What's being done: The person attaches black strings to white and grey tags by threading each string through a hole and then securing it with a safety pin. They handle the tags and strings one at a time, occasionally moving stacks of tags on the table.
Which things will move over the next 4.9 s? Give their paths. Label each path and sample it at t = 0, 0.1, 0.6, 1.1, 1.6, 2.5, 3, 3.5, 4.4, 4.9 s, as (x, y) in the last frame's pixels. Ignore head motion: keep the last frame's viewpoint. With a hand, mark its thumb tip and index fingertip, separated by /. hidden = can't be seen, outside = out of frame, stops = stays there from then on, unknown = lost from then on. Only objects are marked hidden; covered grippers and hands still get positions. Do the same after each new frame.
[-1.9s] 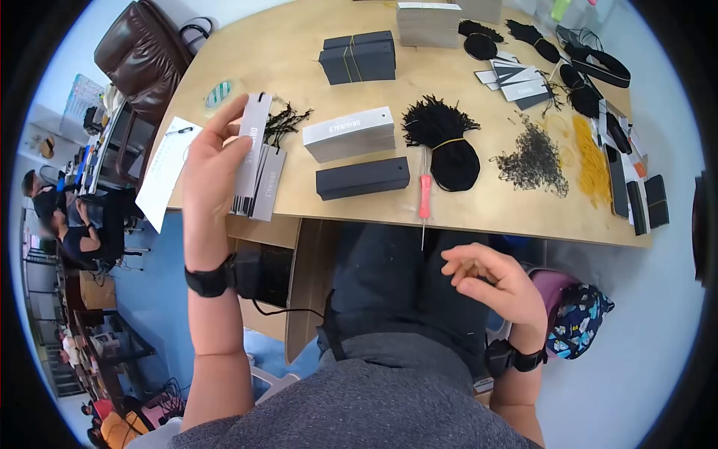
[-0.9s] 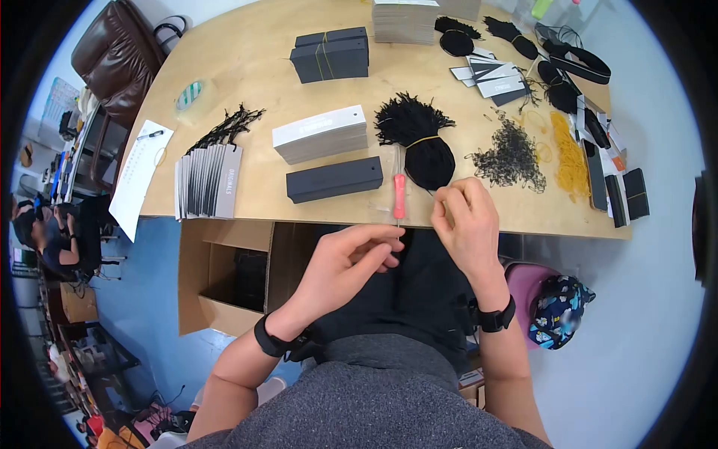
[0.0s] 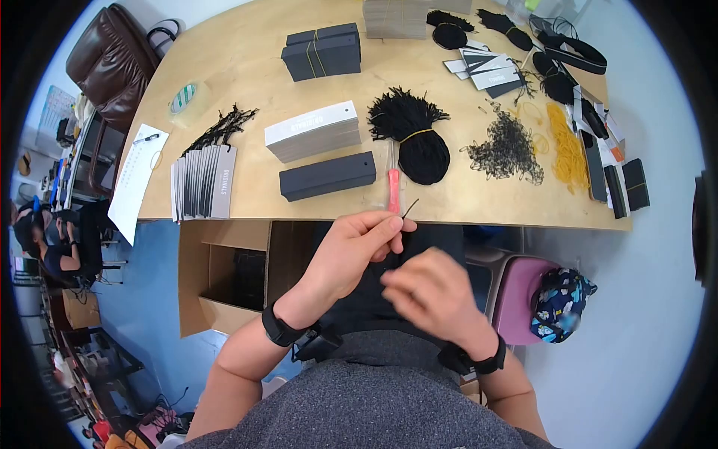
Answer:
black string loop: (403, 221) (404, 225) (400, 242) (403, 236) (401, 242) (401, 222) (404, 226) (404, 231) (398, 234) (395, 244)
small black safety pin: hidden hidden hidden hidden hidden (431, 198) (407, 225) (405, 231) (395, 234) (393, 241)
left hand: (396, 220)/(411, 226) (395, 227)/(411, 234) (382, 223)/(399, 232) (399, 239)/(407, 243) (394, 243)/(399, 238) (393, 223)/(398, 221) (394, 229)/(401, 226) (395, 234)/(400, 229) (387, 238)/(390, 231) (387, 242)/(398, 245)
right hand: (392, 289)/(394, 279) (418, 257)/(422, 238) (420, 257)/(422, 248) (413, 237)/(418, 227) (470, 192)/(473, 188) (437, 207)/(434, 198) (414, 222)/(419, 222) (415, 237)/(418, 225) (413, 240)/(413, 229) (408, 257)/(408, 239)

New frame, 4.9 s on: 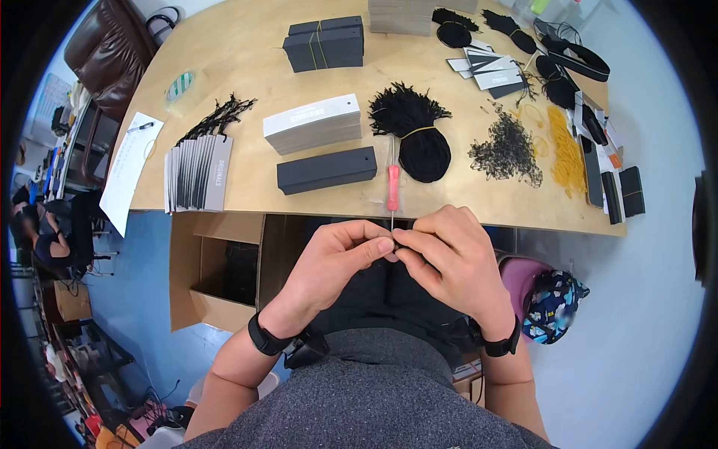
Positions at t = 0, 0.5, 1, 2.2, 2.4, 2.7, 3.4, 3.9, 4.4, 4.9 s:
light grey printed tag: (310, 114) (310, 114) (310, 114) (310, 114) (310, 114) (314, 101) (330, 158) (362, 246) stops
black string loop: (395, 242) (394, 236) (399, 240) (393, 238) (393, 255) (398, 262) (395, 271) (407, 273) (393, 270) (395, 259)
left hand: (388, 240)/(398, 243) (381, 238)/(384, 235) (387, 243)/(395, 236) (372, 232)/(381, 209) (336, 116)/(338, 88) (330, 112)/(325, 90) (349, 168)/(347, 143) (374, 246)/(379, 228) (374, 248)/(377, 235) (376, 247)/(388, 230)
right hand: (408, 256)/(409, 238) (406, 245)/(412, 235) (409, 245)/(419, 239) (396, 244)/(395, 246) (398, 257)/(398, 256) (403, 267)/(406, 266) (401, 275)/(403, 273) (413, 278)/(414, 274) (398, 274)/(402, 272) (399, 263)/(401, 262)

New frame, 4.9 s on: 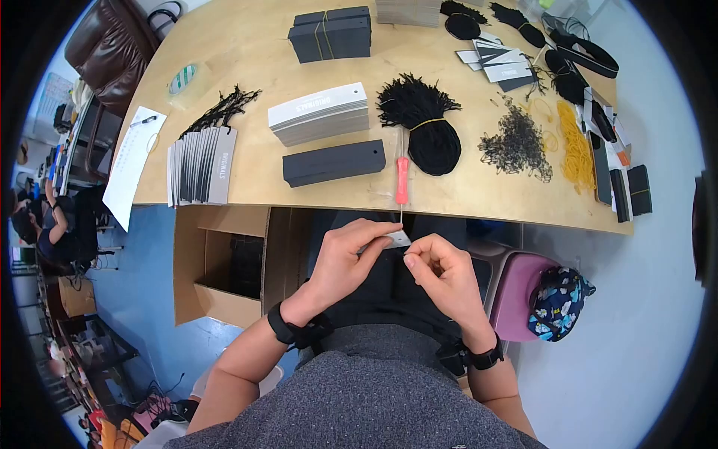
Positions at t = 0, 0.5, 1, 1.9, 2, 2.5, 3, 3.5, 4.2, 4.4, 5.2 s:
light grey printed tag: (372, 241) (371, 241) (377, 237) (363, 258) (363, 259) (355, 258) (363, 253) (358, 265) (221, 173) (220, 156) (225, 168)
black string loop: (404, 254) (403, 239) (401, 236) (397, 255) (394, 260) (393, 273) (390, 261) (424, 256) (233, 106) (228, 105) (235, 119)
left hand: (384, 241)/(397, 224) (390, 242)/(394, 226) (392, 236)/(395, 226) (373, 263)/(383, 251) (375, 265)/(384, 253) (368, 259)/(375, 252) (377, 253)/(387, 243) (373, 266)/(389, 245) (214, 162)/(216, 120) (211, 146)/(213, 116) (385, 234)/(407, 224)
right hand: (408, 258)/(410, 257) (411, 246)/(412, 252) (411, 242)/(414, 248) (418, 245)/(411, 235) (410, 245)/(404, 237) (408, 278)/(406, 302) (386, 267)/(387, 257) (458, 253)/(466, 254) (443, 268)/(425, 253) (440, 271)/(423, 260) (439, 177)/(441, 174)

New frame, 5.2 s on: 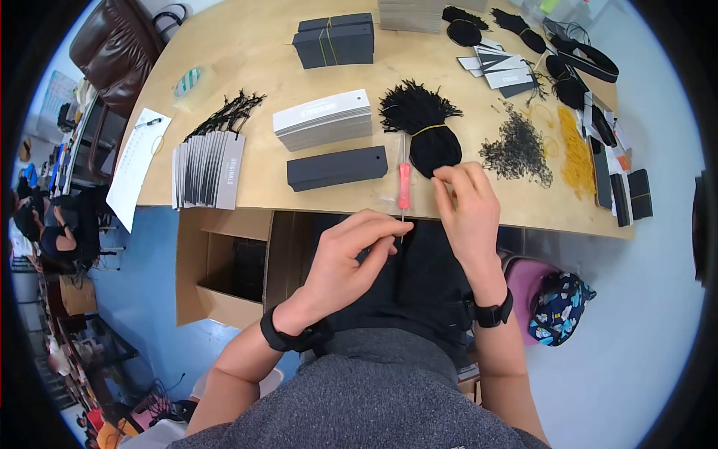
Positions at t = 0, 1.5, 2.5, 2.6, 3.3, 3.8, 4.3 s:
black string loop: (435, 176) (405, 237) (406, 236) (405, 241) (402, 239) (410, 226) (410, 226)
small black safety pin: hidden hidden hidden hidden (497, 175) (441, 215) (416, 227)
left hand: (386, 238)/(408, 229) (384, 226)/(400, 232) (396, 232)/(409, 238) (398, 242)/(402, 242) (397, 238)/(399, 240) (405, 227)/(409, 229) (402, 228)/(403, 228)
right hand: (440, 182)/(442, 179) (419, 244)/(422, 235) (409, 244)/(414, 231) (410, 245)/(417, 235) (497, 182)/(501, 182) (445, 218)/(440, 220) (422, 222)/(424, 228)

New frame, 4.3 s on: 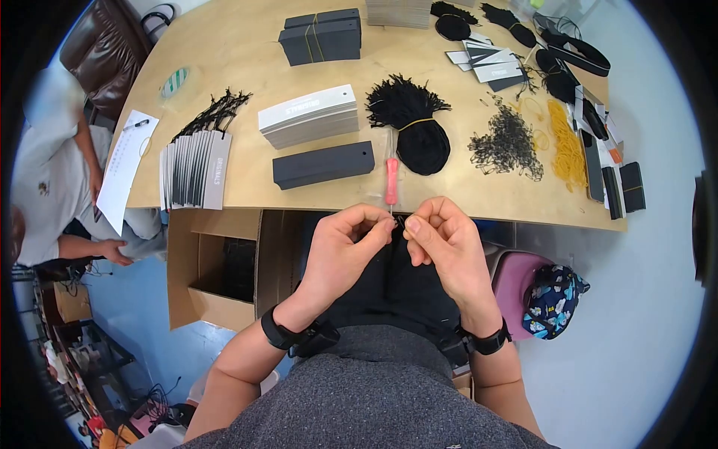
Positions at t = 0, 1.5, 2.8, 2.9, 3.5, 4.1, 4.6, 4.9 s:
black string loop: (398, 222) (397, 236) (399, 233) (397, 233) (396, 245) (392, 233) stops
small black safety pin: (404, 222) (392, 241) (395, 236) (395, 236) (395, 243) (389, 232) stops
left hand: (390, 224)/(392, 224) (378, 237)/(386, 235) (388, 236)/(393, 231) (388, 235)/(396, 235) (390, 240)/(398, 247) (382, 236)/(382, 232) stops
right hand: (411, 218)/(413, 224) (415, 232)/(420, 224) (414, 236)/(415, 228) (412, 236)/(412, 225) (409, 256)/(408, 240) (405, 237)/(411, 227) (398, 238)/(406, 234) (397, 236)/(406, 234)

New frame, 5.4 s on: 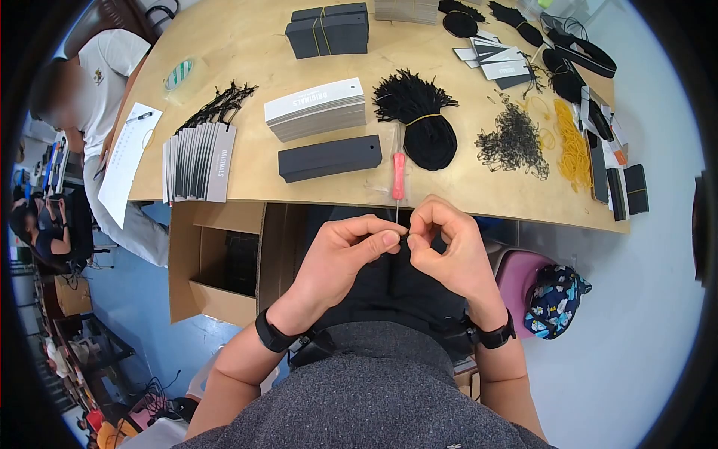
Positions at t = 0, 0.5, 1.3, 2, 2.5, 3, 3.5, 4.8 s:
light grey printed tag: (313, 99) (313, 99) (313, 99) (315, 91) (332, 151) (338, 161) (366, 237) (372, 236)
dark grey tag: (329, 155) (329, 155) (329, 155) (329, 155) (329, 155) (342, 162) hidden (373, 240)
black string loop: (405, 235) (412, 237) (405, 231) (433, 228) (434, 231) (434, 234) (437, 241) (398, 242)
left hand: (393, 236)/(403, 230) (392, 236)/(399, 232) (394, 236)/(398, 229) (333, 100)/(330, 79) (348, 158)/(348, 136) (347, 169)/(347, 140) (380, 249)/(389, 219) (390, 248)/(395, 233)
right hand: (409, 243)/(417, 235) (426, 241)/(434, 236) (405, 237)/(406, 233) (437, 230)/(436, 230) (439, 235)/(436, 234) (438, 237)/(437, 237) (441, 244)/(440, 243) (411, 256)/(413, 253)

